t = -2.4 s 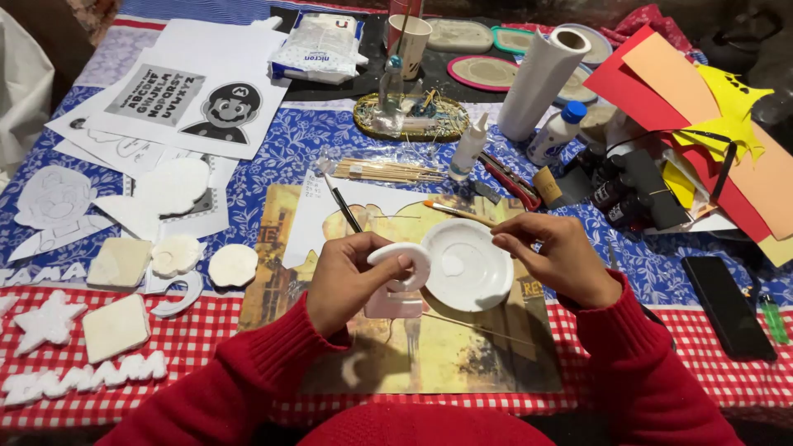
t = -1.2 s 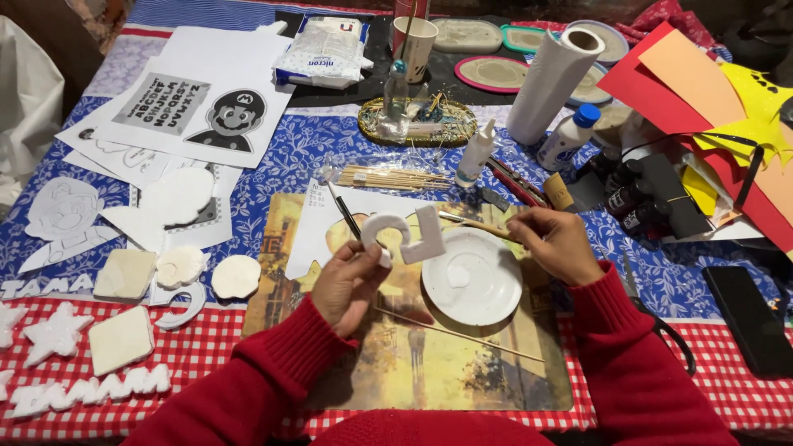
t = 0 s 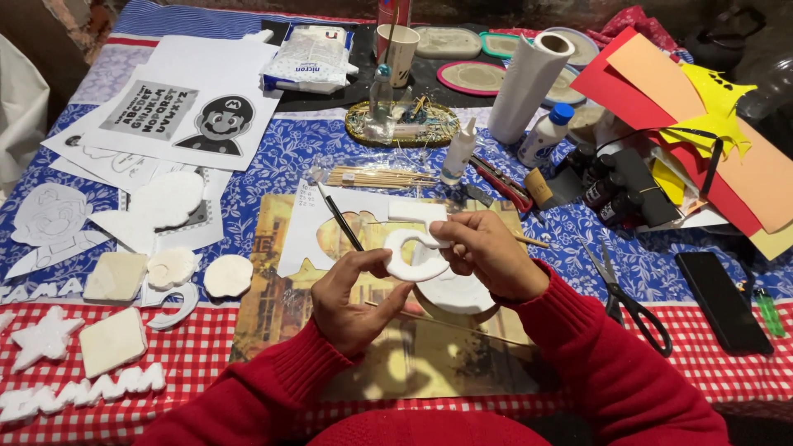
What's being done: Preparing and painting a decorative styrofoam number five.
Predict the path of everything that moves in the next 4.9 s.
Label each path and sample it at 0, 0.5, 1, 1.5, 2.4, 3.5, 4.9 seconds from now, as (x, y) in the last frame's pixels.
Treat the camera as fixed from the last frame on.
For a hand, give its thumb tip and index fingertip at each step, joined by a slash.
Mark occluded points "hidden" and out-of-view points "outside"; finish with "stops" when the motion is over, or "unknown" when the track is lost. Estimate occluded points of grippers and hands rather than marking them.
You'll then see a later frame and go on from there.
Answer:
white styrofoam number five: (415, 243) (413, 242) (395, 235) (348, 209) (349, 204) (390, 231) (417, 238)
wooden paintbrush with orange bristles: (506, 235) (512, 238) (464, 222) (454, 214) (488, 228) stops
thin wooden skewer: hidden hidden hidden hidden (451, 175) (447, 348) (446, 320)
left hand: (408, 287)/(386, 252) (405, 292)/(386, 258) (398, 289)/(383, 271) (360, 269)/(326, 243) (363, 266)/(331, 234) (392, 272)/(395, 262) (422, 289)/(424, 273)
right hand: (437, 225)/(443, 245) (435, 232)/(421, 243) (473, 212)/(460, 232) (444, 181)/(441, 180) (478, 181)/(478, 175) (450, 358)/(435, 348) (446, 316)/(434, 320)

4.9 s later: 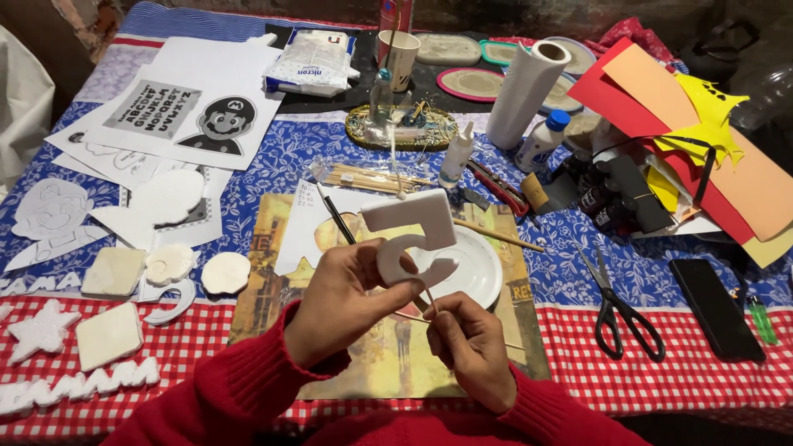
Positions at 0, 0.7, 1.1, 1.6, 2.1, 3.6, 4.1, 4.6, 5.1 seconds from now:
white styrofoam number five: (413, 238) (417, 236) (476, 211) (413, 232) (399, 224) (395, 226) (400, 229) (397, 227) (388, 234)
thin wooden skewer: (440, 320) (440, 318) (461, 311) (443, 317) (440, 320) (439, 321) (449, 321) (441, 322) (439, 323)
left hand: (416, 288)/(419, 272) (420, 288)/(423, 266) (419, 330)/(416, 298) (412, 273)/(414, 253) (391, 249)/(403, 257) (398, 262)/(404, 255) (395, 261)/(406, 255) (399, 265)/(403, 255) (402, 280)/(405, 268)
right hand: (440, 315)/(429, 319) (442, 312)/(429, 320) (465, 291)/(450, 298) (443, 308)/(431, 310) (445, 322)/(432, 322) (441, 323)/(427, 322) (451, 322)/(441, 321) (439, 324)/(429, 324) (439, 326)/(427, 324)

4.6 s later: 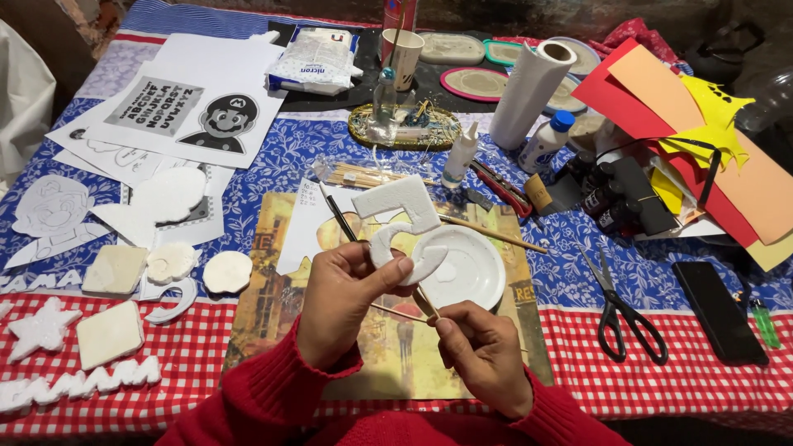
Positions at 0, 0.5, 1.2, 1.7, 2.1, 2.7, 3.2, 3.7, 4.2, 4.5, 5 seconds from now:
white styrofoam number five: (400, 228) (392, 234) (394, 236) (396, 239) (396, 239) (401, 243) (407, 246) (405, 242) (324, 194) (385, 244) (429, 276)
thin wooden skewer: (444, 323) (441, 325) (440, 322) (440, 323) (440, 322) (443, 325) (444, 327) (440, 324) (466, 362) (504, 298) (469, 290)
left hand: (402, 265)/(407, 256) (405, 281)/(408, 269) (410, 282)/(413, 270) (410, 282)/(414, 272) (410, 283)/(412, 274) (409, 307)/(418, 283) (415, 306)/(421, 286) (411, 300)/(418, 278) (353, 236)/(354, 230) (393, 284)/(398, 268) (412, 327)/(407, 324)
right hand: (442, 325)/(431, 325) (441, 328)/(429, 325) (437, 322)/(426, 321) (437, 322)/(427, 322) (438, 321)/(428, 321) (443, 327)/(434, 328) (448, 328)/(436, 336) (444, 323)/(431, 332) (444, 333)/(434, 343) (493, 303)/(492, 279) (462, 286)/(453, 269)

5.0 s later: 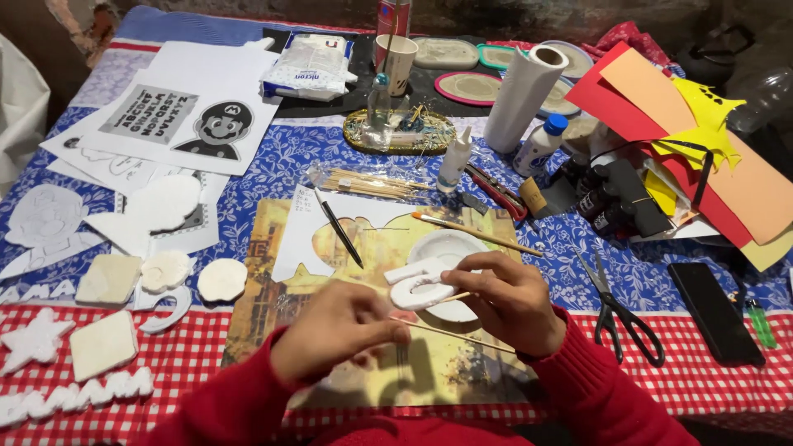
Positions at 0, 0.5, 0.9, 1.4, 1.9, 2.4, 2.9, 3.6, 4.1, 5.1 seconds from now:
white styrofoam number five: (423, 281) (415, 275) (402, 274) (396, 273) (399, 277) (426, 307) (420, 295) (404, 282) (404, 282) (398, 291)
thin wooden skewer: (463, 295) (522, 238) (532, 256) (532, 258) (532, 261) (532, 261) (532, 261) (532, 261) (532, 261) hidden
clear glue bottle with nozzle: (455, 161) (455, 161) (455, 161) (455, 161) (553, 185) (517, 197) (516, 210) (516, 192) (632, 251) (497, 225)
left hand: (407, 333)/(402, 329) (417, 300)/(413, 276) (403, 295)/(402, 271) (399, 289)/(397, 266) (402, 295)/(401, 274) (428, 322)/(431, 300) (421, 308)/(422, 290) (408, 292)/(407, 274) (408, 293)/(407, 272) (408, 302)/(409, 277)
right hand: (456, 291)/(447, 274) (514, 254)/(509, 232) (532, 254)/(532, 241) (436, 172)/(453, 154) (579, 203)/(598, 163) (579, 247)/(554, 158) (521, 292)/(523, 231) (500, 240)/(512, 210) (488, 256)/(501, 227) (497, 291)/(503, 222)

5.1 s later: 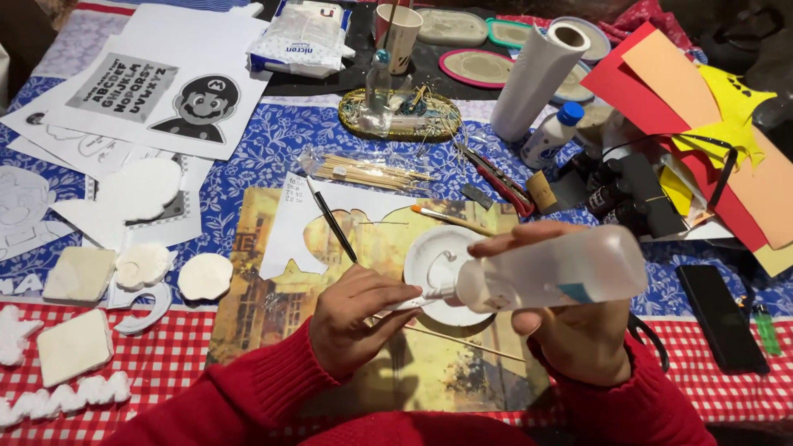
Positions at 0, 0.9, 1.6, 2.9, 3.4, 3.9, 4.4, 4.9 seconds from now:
white styrofoam number five: (403, 305) (421, 315) (415, 311) stops
clear glue bottle with nozzle: (545, 273) (550, 276) (540, 266) (538, 282) (533, 282) (529, 283) (535, 269) (538, 267)
left hand: (413, 316)/(416, 290) (422, 329)/(424, 307) stops
right hand: (523, 324)/(526, 239) (511, 306)/(521, 258) (525, 311)/(513, 226) (505, 313)/(512, 259) (503, 325)/(504, 259) (489, 312)/(503, 260) (505, 293)/(513, 244) (527, 309)/(507, 231)

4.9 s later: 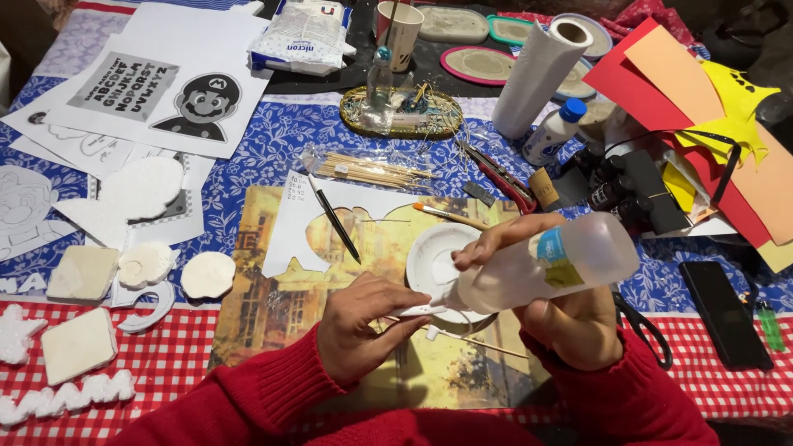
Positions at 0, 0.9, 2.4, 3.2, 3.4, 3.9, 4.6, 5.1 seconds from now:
clear glue bottle with nozzle: (543, 264) (526, 261) (531, 257) (521, 245) (522, 249) stops
right hand: (531, 305)/(512, 228) (505, 292)/(499, 237) (516, 294)/(499, 228) (506, 280)/(497, 224) (505, 283)/(500, 230) (502, 282)/(500, 234) (499, 279)/(502, 233) (493, 283)/(500, 233)

